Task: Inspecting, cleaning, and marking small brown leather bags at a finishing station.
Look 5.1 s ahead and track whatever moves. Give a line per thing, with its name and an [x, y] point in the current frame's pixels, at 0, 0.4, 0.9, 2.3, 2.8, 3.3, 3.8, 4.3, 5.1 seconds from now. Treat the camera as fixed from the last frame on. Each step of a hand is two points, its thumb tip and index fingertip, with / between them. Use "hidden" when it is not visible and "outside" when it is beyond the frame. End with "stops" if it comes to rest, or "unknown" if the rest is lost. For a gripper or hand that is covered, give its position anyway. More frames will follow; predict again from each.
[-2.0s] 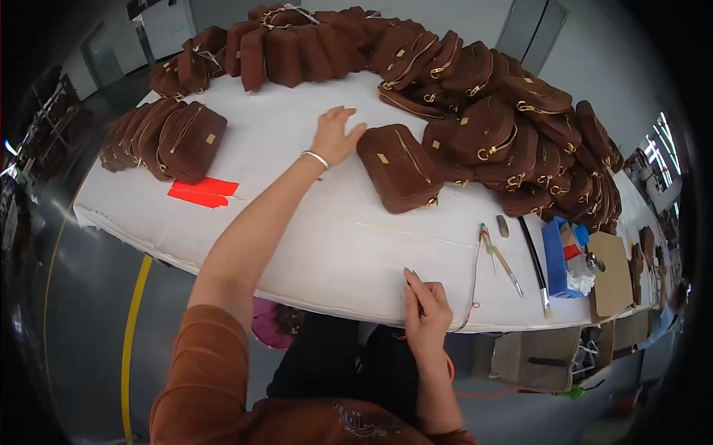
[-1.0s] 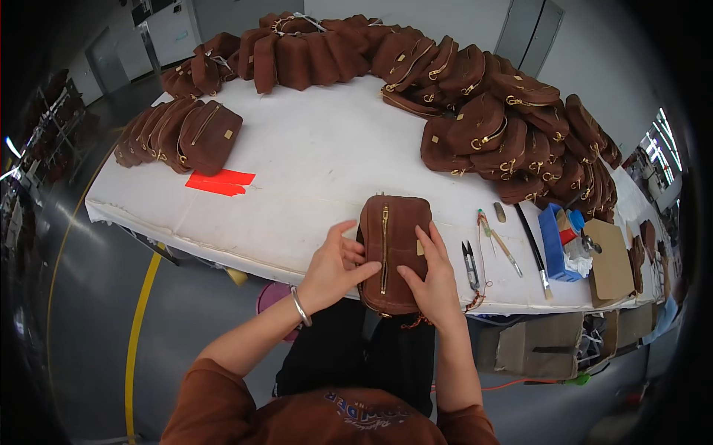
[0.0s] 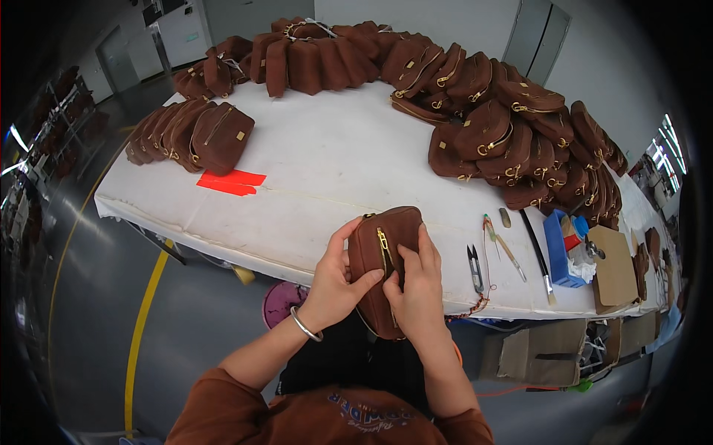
small brown leather bag with gold zipper: [387, 267] [373, 269] [394, 291] [399, 284] stops
left hand: [379, 273]/[359, 220] [357, 241]/[346, 213] [381, 273]/[370, 269] [375, 264]/[365, 260] [360, 278]/[362, 256] [374, 249]/[370, 233] [374, 265]/[371, 238] [375, 269]/[375, 242] [372, 272]/[378, 245]
right hand: [391, 275]/[400, 251] [372, 265]/[378, 255] [396, 246]/[399, 241] [392, 264]/[398, 263] [391, 258]/[394, 255] [392, 251]/[394, 249] [390, 263]/[391, 263] [387, 269]/[387, 268] [385, 270]/[386, 268]

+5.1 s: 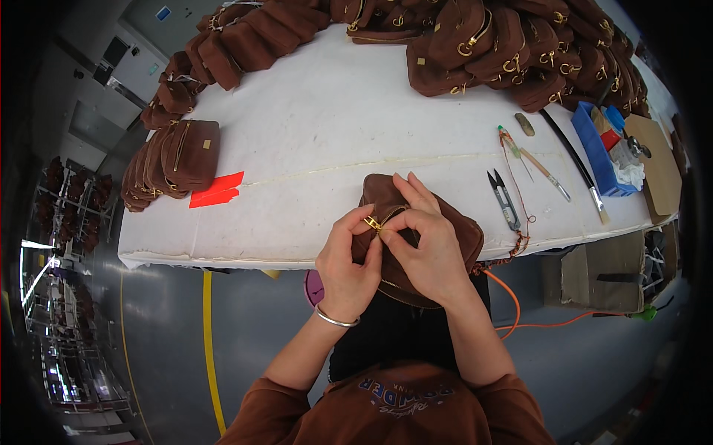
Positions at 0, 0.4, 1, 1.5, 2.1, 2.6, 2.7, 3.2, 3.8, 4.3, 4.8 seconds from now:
small brown leather bag with gold zipper: [416, 241] [415, 241] [414, 242] [413, 241] [416, 241] [414, 241] [415, 242] [415, 239] [419, 238] [395, 242] [398, 264]
left hand: [376, 240]/[368, 209] [377, 238]/[361, 205] [376, 238]/[362, 207] [376, 235]/[359, 205] [377, 240]/[365, 207] [374, 238]/[361, 205] [377, 239]/[363, 206] [374, 240]/[366, 208] [382, 236]/[370, 206] [357, 211]/[342, 198] [383, 236]/[378, 223]
right hand: [387, 236]/[387, 233] [388, 235]/[389, 234] [386, 237]/[388, 236] [388, 236]/[387, 235] [389, 236]/[392, 238] [390, 237]/[388, 234] [389, 237]/[391, 237] [384, 239]/[387, 237] [395, 234]/[395, 229] [395, 234]/[376, 227] [410, 197]/[392, 195]

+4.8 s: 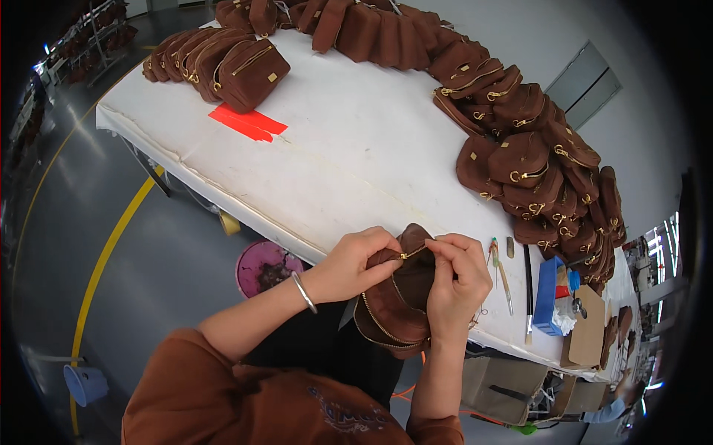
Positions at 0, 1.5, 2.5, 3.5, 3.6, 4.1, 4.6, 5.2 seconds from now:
small brown leather bag with gold zipper: [399, 291] [392, 307] [403, 307] [403, 307] [402, 307] [392, 310] stops
left hand: [395, 265]/[397, 253] [391, 274]/[396, 264] [411, 285]/[409, 271] [404, 283]/[406, 271] [401, 283]/[406, 271] [391, 290]/[396, 278] [389, 294]/[393, 283] [392, 298]/[397, 287]
right hand: [441, 250]/[435, 242] [410, 274]/[414, 262] [425, 290]/[428, 282] [426, 272]/[427, 268] [426, 272]/[428, 268] [407, 288]/[416, 275] [402, 294]/[409, 281] [402, 290]/[410, 285]

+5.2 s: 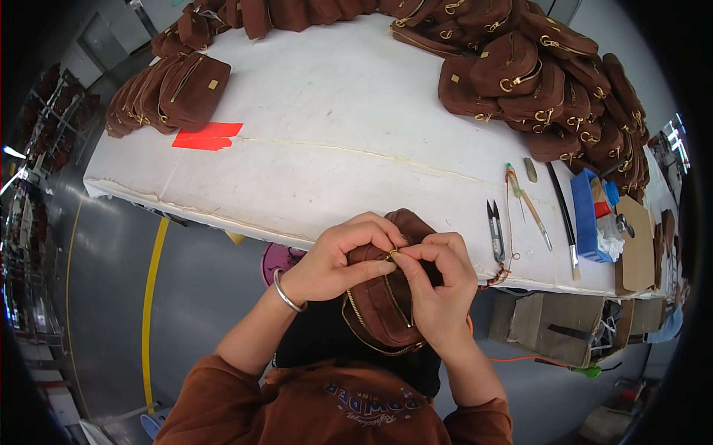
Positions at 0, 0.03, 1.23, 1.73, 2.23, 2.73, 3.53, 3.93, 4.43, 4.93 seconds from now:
small brown leather bag with gold zipper: [392, 285] [392, 285] [394, 285] [395, 285] [397, 284] [428, 205] [433, 207] [439, 216] [440, 220] [442, 226]
left hand: [389, 271]/[391, 257] [389, 271]/[391, 257] [395, 262]/[395, 250] [397, 262]/[396, 249] [396, 257]/[395, 242] [376, 191]/[381, 174] [384, 233]/[388, 196] [386, 243]/[401, 197] stops
right hand: [399, 259]/[406, 252] [399, 258]/[406, 252] [409, 253]/[419, 245] [405, 251]/[415, 240] [392, 259]/[399, 250] [385, 270]/[393, 264] [403, 253]/[410, 249] [415, 226]/[423, 222] [414, 229]/[421, 228] [417, 237]/[424, 229]

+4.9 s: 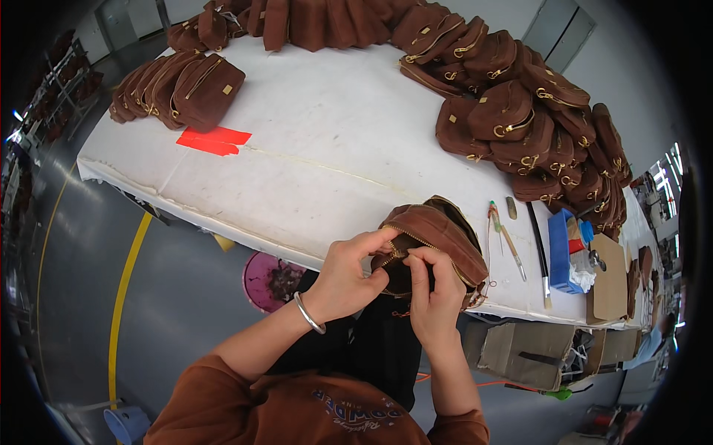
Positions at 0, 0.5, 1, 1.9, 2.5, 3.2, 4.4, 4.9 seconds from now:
small brown leather bag with gold zipper: [431, 251] [434, 253] [428, 243] [397, 208] [372, 220] [368, 222] [359, 205] [353, 204]
left hand: [379, 268]/[395, 227] [385, 265]/[399, 222] [383, 261]/[396, 213] [352, 219]/[347, 182] [327, 217]/[334, 196] [318, 216]/[314, 210] [306, 156]/[332, 159] [359, 262]/[349, 227]
right hand: [409, 259]/[415, 253] [408, 271]/[407, 251] [437, 242]/[441, 236] [516, 287]/[515, 284] [403, 259]/[414, 242] [407, 263]/[413, 263] [283, 320]/[291, 316] [408, 280]/[393, 273]

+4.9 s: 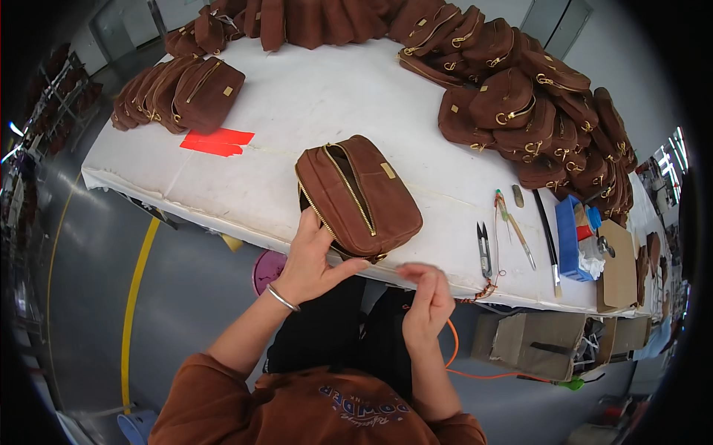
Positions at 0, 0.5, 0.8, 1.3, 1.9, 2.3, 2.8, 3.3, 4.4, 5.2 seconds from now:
small brown leather bag with gold zipper: [359, 198] [353, 173] [386, 186] [382, 195] [391, 192] [386, 202] [385, 210] [382, 212] [375, 210] [366, 210]
left hand: [366, 255]/[356, 221] [395, 205]/[381, 184] [362, 164]/[376, 163] [331, 154]/[368, 176] [346, 180]/[357, 208] [341, 170]/[371, 202] [358, 184]/[363, 217] [348, 178]/[355, 212] [337, 158]/[368, 173] [325, 167]/[354, 176]
right hand: [416, 272]/[401, 266] [440, 198]/[425, 172] [416, 215]/[442, 161] [403, 230]/[436, 168] [438, 195]/[433, 184] [414, 215]/[431, 192] [371, 229]/[380, 221] [398, 225]/[400, 228] [313, 319]/[323, 312] [381, 259]/[384, 254]

